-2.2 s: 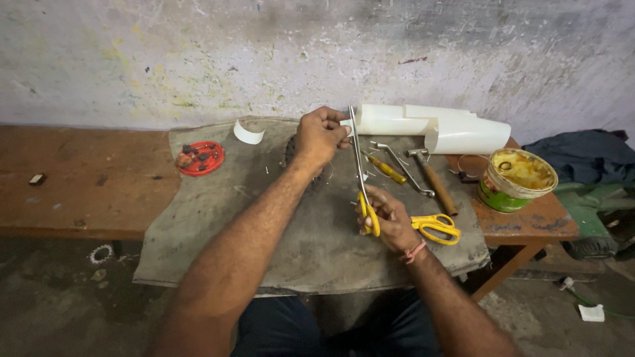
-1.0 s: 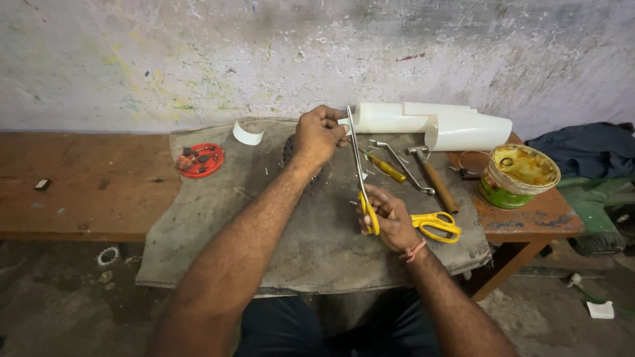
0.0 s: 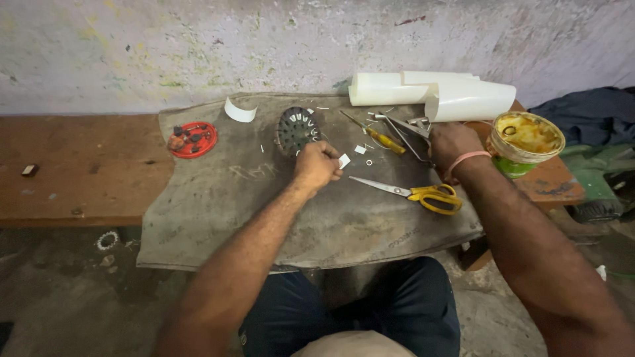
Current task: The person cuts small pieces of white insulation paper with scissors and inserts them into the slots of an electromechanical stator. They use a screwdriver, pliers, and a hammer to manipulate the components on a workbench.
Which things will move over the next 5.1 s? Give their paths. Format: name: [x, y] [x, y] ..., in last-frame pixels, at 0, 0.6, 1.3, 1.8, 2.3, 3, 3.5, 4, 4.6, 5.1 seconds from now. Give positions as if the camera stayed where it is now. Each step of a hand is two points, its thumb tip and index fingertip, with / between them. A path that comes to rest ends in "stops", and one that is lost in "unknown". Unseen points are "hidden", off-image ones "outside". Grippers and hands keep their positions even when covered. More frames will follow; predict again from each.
pointed yellow-handled scissors: [411, 194] [393, 189] [408, 161] [408, 161] [408, 161] [408, 161] [408, 161] [408, 161] [408, 161] [392, 142]
small white insulation paper piece: [343, 161] [341, 168] [352, 172] stops
left hand: [339, 162]/[339, 158] [336, 167]/[338, 161] [343, 167]/[348, 160] [343, 169]/[345, 150] [345, 170]/[345, 166] [345, 173]/[345, 172] [344, 174]/[344, 174] [343, 175]/[346, 174] [336, 178]/[347, 177] [349, 181]/[346, 176]
right hand: [436, 155]/[439, 148] [397, 188]/[399, 179] [367, 163]/[365, 154] [357, 170]/[353, 166] [358, 172]/[356, 169] [359, 173]/[358, 173] [360, 174]/[360, 174] [364, 178]/[358, 175] [373, 185]/[365, 178] [397, 146]/[395, 137]

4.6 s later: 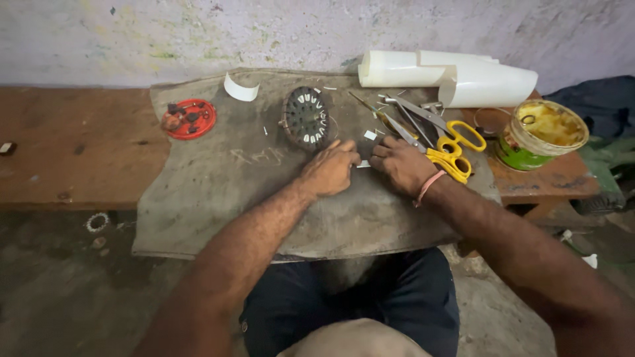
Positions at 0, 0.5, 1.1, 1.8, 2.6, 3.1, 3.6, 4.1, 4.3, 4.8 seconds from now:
pointed yellow-handled scissors: [428, 151] [406, 130] [429, 172] [432, 176] [427, 172] [422, 167] [424, 172] [426, 176] [426, 177] [432, 175]
left hand: [345, 168]/[356, 166] [359, 171]/[355, 165] [366, 162]/[357, 157] [363, 173]/[358, 165] [368, 176]/[357, 167] [361, 172]/[355, 159] [346, 169]/[363, 134] [345, 168]/[359, 136] [346, 168]/[360, 135] [353, 157]/[359, 134]
right hand: [384, 175]/[376, 167] [410, 134]/[408, 124] [391, 157]/[387, 153] [376, 163]/[375, 158] [388, 145]/[388, 141] [376, 169]/[366, 154] [382, 173]/[366, 158] [384, 184]/[368, 163] [383, 185]/[369, 165] [388, 180]/[372, 162]

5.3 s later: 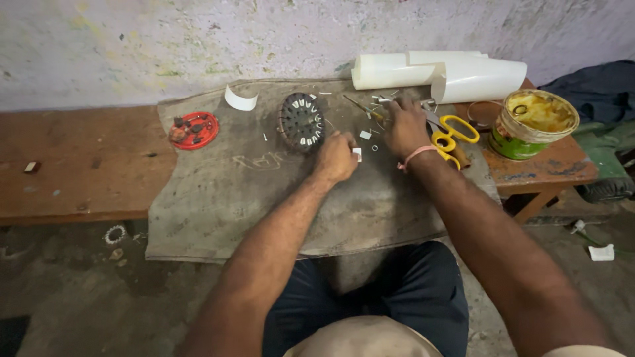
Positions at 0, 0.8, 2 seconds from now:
small white insulation paper piece: [357, 154] [363, 133] [365, 137]
left hand: [357, 152]/[354, 148] [364, 146]/[365, 139] [360, 139]/[356, 138]
right hand: [389, 119]/[385, 105] [372, 135]/[370, 127] [367, 141]/[370, 140]

